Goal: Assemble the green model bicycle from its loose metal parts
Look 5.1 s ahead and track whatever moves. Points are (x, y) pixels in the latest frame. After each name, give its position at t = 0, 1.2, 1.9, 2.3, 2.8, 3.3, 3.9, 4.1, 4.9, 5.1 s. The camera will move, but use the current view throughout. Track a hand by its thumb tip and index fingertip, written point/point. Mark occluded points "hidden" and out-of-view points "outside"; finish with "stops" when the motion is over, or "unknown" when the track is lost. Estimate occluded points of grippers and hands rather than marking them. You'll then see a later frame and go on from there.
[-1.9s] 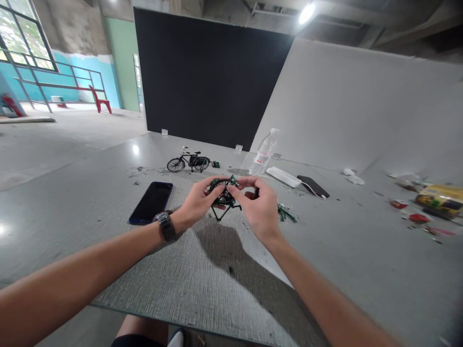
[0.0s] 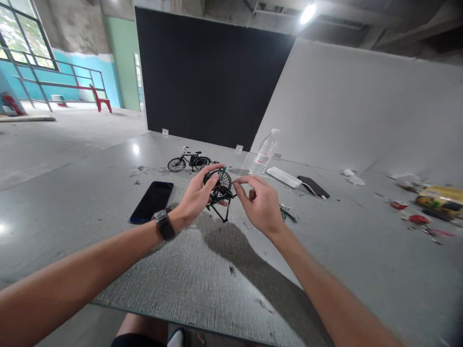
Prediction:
green model bicycle frame with rear wheel: (220, 194) (222, 199) (222, 203) (220, 202) (224, 200) (225, 197) (225, 196) (226, 197) (229, 206) (229, 207)
left hand: (221, 173)/(227, 165) (221, 179)/(224, 171) (225, 186)/(227, 179) (223, 186)/(225, 178) (226, 191)/(228, 174) (228, 192)/(227, 171) (231, 194)/(230, 169) (226, 183)/(228, 168) (221, 175)/(238, 176) (221, 176)/(238, 177)
right hand: (236, 184)/(234, 187) (238, 180)/(233, 197) (229, 198)/(233, 205) (224, 199)/(225, 203) (229, 197)/(230, 203) (228, 195)/(228, 206) (228, 191)/(226, 203) (230, 190)/(229, 185) (231, 197)/(227, 197) (230, 197)/(226, 196)

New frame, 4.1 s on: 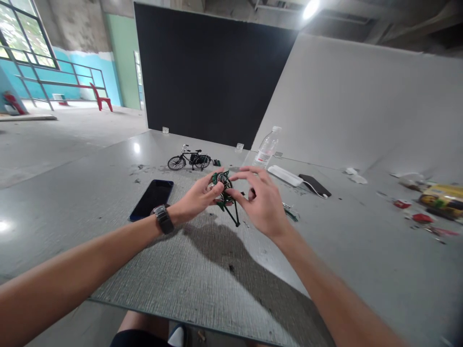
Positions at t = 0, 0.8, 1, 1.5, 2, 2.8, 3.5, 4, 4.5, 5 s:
green model bicycle frame with rear wheel: (226, 196) (228, 204) (228, 205) (232, 201) (230, 199) stops
left hand: (225, 181)/(228, 166) (221, 173)/(238, 175) (221, 174)/(238, 175) (237, 198)/(233, 182) (233, 194)/(222, 187) (229, 196)/(220, 186) (227, 194)/(224, 187) (224, 192)/(221, 187) stops
right hand: (230, 188)/(229, 183) (231, 195)/(226, 195) (230, 195)/(225, 195) (234, 191)/(234, 193) (235, 190)/(233, 190) (233, 191)/(229, 191) (230, 193)/(229, 192) (230, 192)/(228, 190) (231, 189)/(228, 186) (230, 192)/(228, 193)

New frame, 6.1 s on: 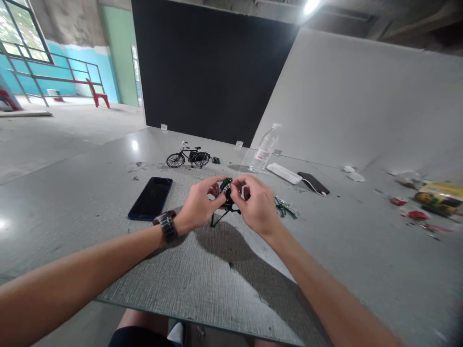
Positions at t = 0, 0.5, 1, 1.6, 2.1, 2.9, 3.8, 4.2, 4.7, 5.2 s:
green model bicycle frame with rear wheel: (226, 200) (226, 193) (225, 196) (223, 192) (218, 185) (222, 173) (206, 182) (209, 177) (213, 176) (215, 176)
green front fork with mudguard: (286, 210) (286, 210) (286, 210) (286, 210) (286, 210) (286, 210) (287, 211) (271, 186) (246, 185) (242, 184)
left hand: (224, 193)/(229, 178) (223, 186)/(225, 172) (224, 176)/(222, 181) (220, 172)/(220, 175) (210, 165)/(211, 172) (213, 165)/(215, 167) (205, 172)/(206, 171) (203, 166)/(205, 168) (204, 165)/(205, 171) (204, 164)/(207, 171)
right hand: (234, 186)/(233, 188) (240, 176)/(242, 169) (233, 183)/(234, 187) (235, 182)/(231, 179) (233, 185)/(229, 181) (261, 173)/(256, 179) (274, 211)/(289, 211) (269, 184)/(265, 180) (250, 179)/(246, 177) (242, 183)/(239, 173)

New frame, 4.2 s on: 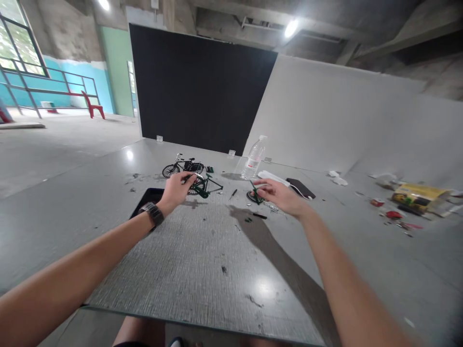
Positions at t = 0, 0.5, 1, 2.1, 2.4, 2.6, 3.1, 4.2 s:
green model bicycle frame with rear wheel: (203, 186) (206, 185) (207, 185) (213, 187) (210, 194) (208, 194) (203, 203) (197, 200)
green front fork with mudguard: (255, 193) (232, 193) (229, 192) (233, 186) (227, 188) (227, 187) (218, 192) (208, 178)
black spoked front wheel: (253, 197) (253, 197) (253, 197) (253, 197) (253, 197) (253, 197) (253, 197) (240, 184)
left hand: (197, 176)/(198, 177) (197, 175)/(198, 181) (197, 175)/(200, 181) (205, 178)/(206, 184) (214, 186)/(214, 190) (214, 189)/(214, 182) (219, 200)/(211, 204) (212, 184)/(209, 192)
right hand: (256, 191)/(254, 187) (239, 187)/(235, 186) (232, 191)/(230, 182) (237, 183)/(239, 176) (231, 187)/(231, 179) (230, 188)/(231, 179) (218, 193)/(223, 188) (247, 177)/(243, 180)

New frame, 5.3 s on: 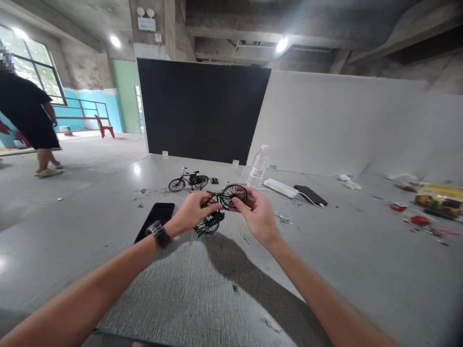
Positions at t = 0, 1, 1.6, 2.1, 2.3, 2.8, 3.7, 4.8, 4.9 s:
green front fork with mudguard: (218, 198) (214, 199) (210, 198) (212, 196) (211, 196) (211, 197) (211, 197) (211, 192) (210, 193)
black spoked front wheel: (235, 198) (229, 200) (226, 199) (226, 199) (226, 199) (226, 199) (227, 200) (224, 193) (223, 194)
right hand: (232, 197)/(234, 190) (228, 201)/(231, 188) (228, 202)/(231, 185) (225, 205)/(230, 184) (225, 205)/(230, 185) (226, 204)/(231, 184) (225, 205)/(230, 186) (259, 214)/(259, 215) (260, 216)/(261, 217)

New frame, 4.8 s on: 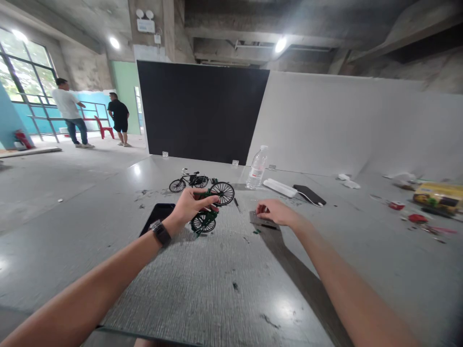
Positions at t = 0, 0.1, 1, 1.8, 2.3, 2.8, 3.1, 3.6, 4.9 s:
green model bicycle frame with rear wheel: (205, 214) (204, 215) (204, 215) (197, 203) (195, 202) (194, 202) (195, 202) (194, 202) (199, 194)
green front fork with mudguard: (211, 193) (209, 193) (206, 193) (197, 180) (196, 179) (196, 180) (196, 179) (195, 180) (204, 185)
black spoked front wheel: (223, 194) (222, 194) (219, 192) (208, 178) (207, 178) (207, 178) (207, 178) (207, 178) (213, 183)
left hand: (221, 198)/(219, 200) (220, 198)/(218, 201) (218, 194)/(216, 198) (206, 181)/(207, 182) (205, 180)/(205, 181) (205, 180)/(205, 182) (206, 180)/(205, 182) (205, 181)/(205, 183) (212, 188)/(209, 192)
right hand: (258, 214)/(258, 215) (259, 215)/(260, 217) (258, 200)/(256, 204) unknown

